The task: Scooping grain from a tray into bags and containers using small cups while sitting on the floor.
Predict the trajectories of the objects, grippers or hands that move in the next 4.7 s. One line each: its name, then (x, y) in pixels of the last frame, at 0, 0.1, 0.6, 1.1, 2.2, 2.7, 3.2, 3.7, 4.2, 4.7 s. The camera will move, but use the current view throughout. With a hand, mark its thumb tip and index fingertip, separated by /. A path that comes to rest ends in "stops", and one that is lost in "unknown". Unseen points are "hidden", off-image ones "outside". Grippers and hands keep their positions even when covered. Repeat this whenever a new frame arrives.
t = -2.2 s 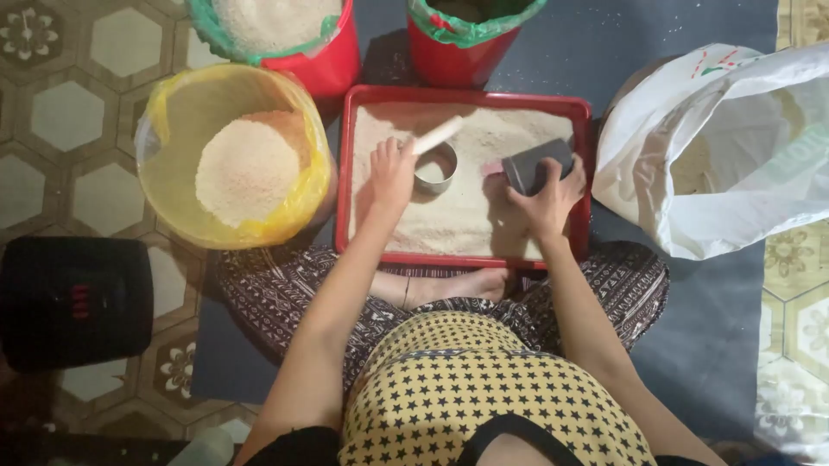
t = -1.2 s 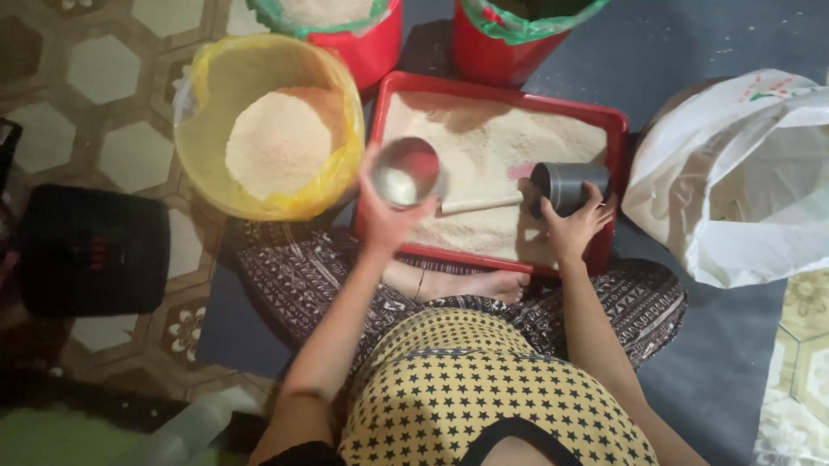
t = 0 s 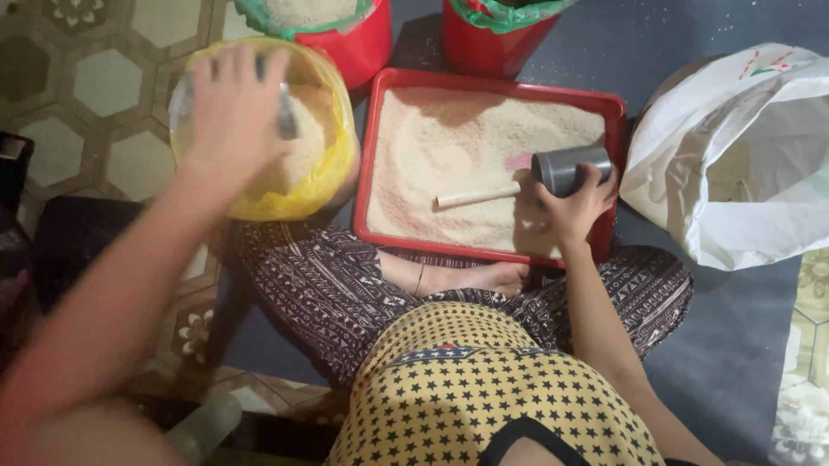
small shiny metal cup: (259, 101) (339, 96) (450, 113) (455, 143) (474, 154) (474, 154) (474, 154) (474, 154) (459, 163) (194, 78)
dark gray scoop cup: (571, 171) (564, 160) (556, 157) (536, 142) (527, 112) (578, 168) (573, 179) stops
white leveling tube: (478, 195) (478, 195) (478, 195) (478, 195) (478, 195) (487, 154) (505, 180) (494, 201) stops
left hand: (284, 137)/(273, 58) (357, 136)/(344, 52) (469, 133)/(438, 124) (477, 158)/(463, 161) (481, 196)/(489, 177) (469, 166)/(465, 148) (498, 185)/(486, 164) (488, 178)/(457, 123) (479, 181)/(434, 136) (258, 116)/(138, 38)
right hand: (536, 187)/(582, 164) (530, 183)/(564, 158) (529, 194)/(558, 154) (506, 163)/(546, 138) (495, 152)/(517, 119) (543, 186)/(583, 163) (540, 194)/(587, 177) (541, 192)/(586, 179) (541, 193)/(587, 179) (546, 196)/(590, 173)

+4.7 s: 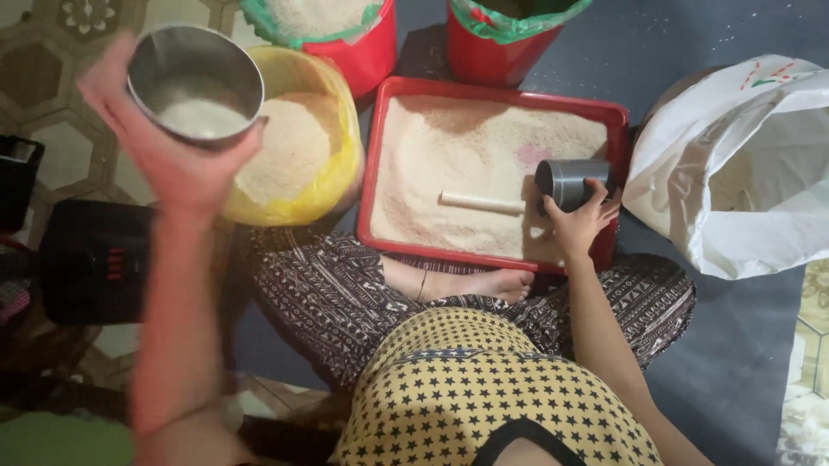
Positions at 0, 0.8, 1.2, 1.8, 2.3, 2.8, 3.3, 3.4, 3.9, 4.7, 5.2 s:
small shiny metal cup: (197, 87) (292, 110) (458, 108) (451, 157) (485, 139) (480, 157) (481, 160) (481, 160) (481, 160) (481, 158) (425, 149)
dark gray scoop cup: (573, 184) (573, 182) (533, 151) (561, 170) (550, 186) (546, 116) (551, 136) (565, 156) (578, 189) stops
white leveling tube: (482, 203) (482, 203) (482, 203) (482, 203) (482, 203) (482, 203) (494, 209) (498, 209) (522, 167) (514, 195) (514, 195)
left hand: (260, 124)/(144, 49) (314, 150)/(297, 74) (475, 130)/(440, 100) (468, 168)/(460, 161) (490, 152)/(497, 152) (475, 187)/(488, 174) (492, 216)/(491, 204) (492, 217)/(493, 202) (501, 172)/(511, 161) (495, 185)/(477, 134) (454, 170)/(382, 131)
right hand: (546, 203)/(590, 180) (545, 198)/(589, 176) (510, 183)/(542, 145) (528, 188)/(570, 163) (558, 188)/(591, 184) (514, 158)/(555, 119) (519, 173)/(551, 140) (530, 185)/(568, 156) (545, 205)/(589, 190) stops

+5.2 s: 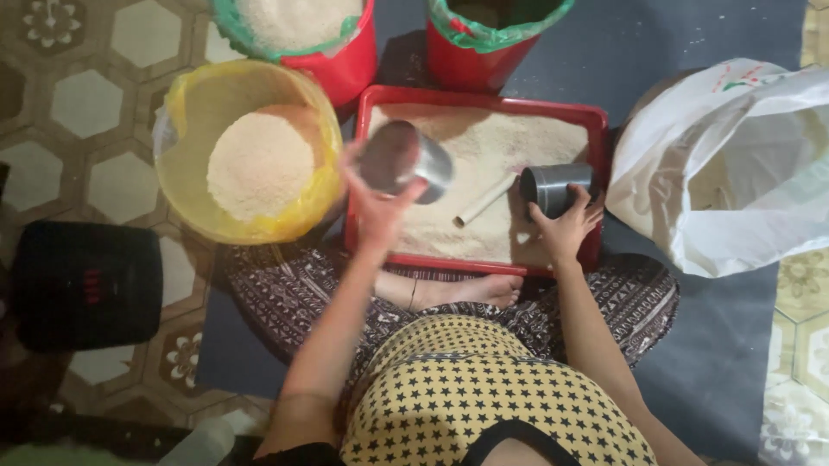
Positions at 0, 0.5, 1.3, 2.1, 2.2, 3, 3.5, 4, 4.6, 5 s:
small shiny metal cup: (404, 160) (208, 127) (308, 142) (420, 157) (420, 150) (449, 136) (452, 162) stops
dark gray scoop cup: (558, 189) (555, 189) (558, 187) (511, 179) (523, 167) (547, 181) (513, 125) (513, 114) (555, 187) (556, 189)
white leveling tube: (486, 199) (486, 199) (486, 199) (486, 199) (486, 199) (486, 199) (486, 199) (500, 213) (487, 179) (486, 214)
left hand: (434, 179)/(359, 143) (217, 162)/(212, 75) (332, 179)/(303, 112) (436, 172)/(424, 170) (433, 162)/(422, 160) (463, 150)/(458, 140) (483, 192)/(476, 179) (485, 203)/(485, 198) (468, 182)/(460, 165) (463, 185)/(434, 134)
right hand: (527, 207)/(570, 190) (529, 208)/(570, 185) (525, 208)/(564, 182) (501, 219)/(500, 176) (509, 205)/(526, 162) (551, 185)/(585, 182) (488, 168)/(518, 128) (489, 160)/(503, 124) (519, 205)/(558, 183) (524, 207)/(566, 189)

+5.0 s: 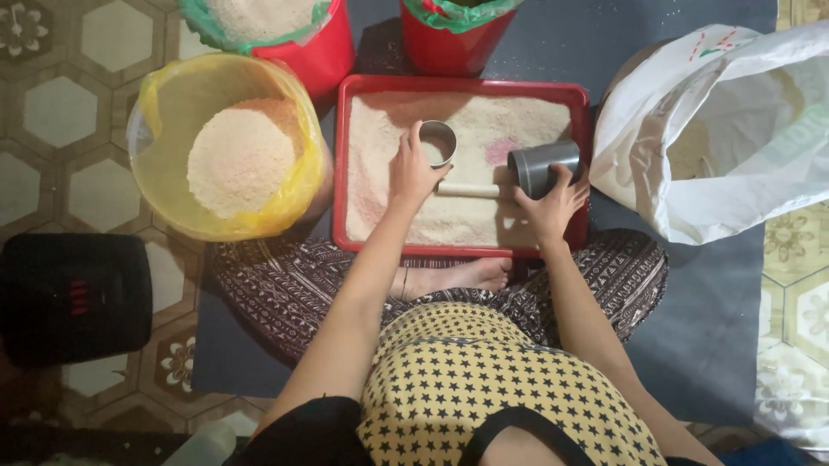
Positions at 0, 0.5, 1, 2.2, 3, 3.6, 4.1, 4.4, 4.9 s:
small shiny metal cup: (434, 144) (343, 165) (150, 156) (400, 132) (452, 153) (440, 150) (436, 150) stops
dark gray scoop cup: (544, 168) (546, 170) (544, 171) (476, 124) (519, 162) (515, 117) (488, 98) (544, 124) (546, 164)
white leveling tube: (474, 190) (474, 190) (474, 190) (474, 190) (474, 190) (474, 190) (481, 204) (442, 142) (478, 195)
left hand: (450, 170)/(418, 120) (390, 188)/(309, 139) (189, 177)/(169, 104) (421, 143)/(395, 135) (455, 152)/(445, 147) (456, 171)/(453, 161) (470, 197)/(467, 186) (429, 159)/(433, 139) (452, 169)/(437, 144)
right hand: (513, 189)/(554, 167) (520, 189)/(560, 170) (523, 189)/(561, 167) (464, 159)/(479, 119) (496, 179)/(536, 156) (482, 153)/(524, 116) (471, 144)/(486, 109) (512, 153)/(546, 123) (518, 184)/(561, 168)

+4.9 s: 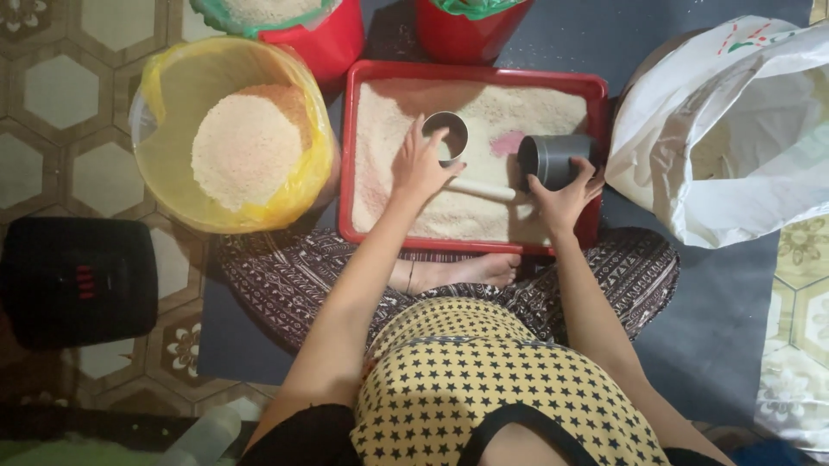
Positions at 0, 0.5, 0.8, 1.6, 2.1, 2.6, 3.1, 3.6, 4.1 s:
small shiny metal cup: (444, 137) (417, 154) (219, 125) (144, 133) (407, 120) (409, 130) (483, 137) (468, 138) (456, 147)
dark gray scoop cup: (557, 160) (559, 161) (560, 160) (557, 160) (527, 108) (559, 119) (534, 151) (552, 128) (504, 100)
left hand: (460, 163)/(446, 136) (436, 176)/(390, 144) (274, 165)/(170, 87) (204, 153)/(221, 126) (424, 146)/(392, 104) (432, 145)/(421, 139) (473, 122)/(462, 120) (479, 167)/(479, 157) (482, 184)/(487, 170)
right hand: (527, 179)/(572, 165) (532, 180)/(578, 165) (536, 181)/(578, 161) (534, 178)/(576, 159) (502, 143)/(532, 103) (526, 154)/(556, 116) (511, 161)/(552, 145) (523, 147)/(575, 123) (482, 146)/(495, 114)

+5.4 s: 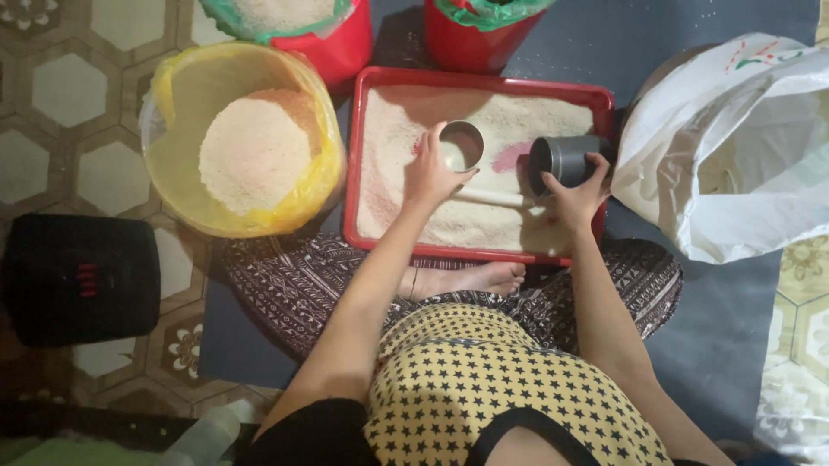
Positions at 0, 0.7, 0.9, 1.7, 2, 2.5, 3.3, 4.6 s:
small shiny metal cup: (457, 148) (171, 128) (153, 147) (383, 158) (447, 189) (458, 130) (447, 144) (461, 172)
dark gray scoop cup: (567, 164) (563, 162) (563, 164) (556, 178) (498, 141) (549, 129) (539, 180) (563, 179)
white leveling tube: (490, 197) (490, 197) (490, 197) (490, 197) (490, 197) (490, 197) (490, 197) (444, 125)
left hand: (476, 173)/(442, 121) (211, 159)/(153, 80) (182, 169)/(201, 109) (406, 193)/(371, 125) (457, 215)/(443, 180) (473, 153)/(455, 132) (455, 148)/(449, 147) (434, 159)/(426, 140)
right hand: (541, 175)/(588, 155) (545, 175)/(587, 156) (545, 175)/(588, 157) (525, 186)/(571, 178) (467, 164)/(506, 138) (521, 169)/(546, 132) (553, 181)/(582, 180) (526, 203)/(564, 181)

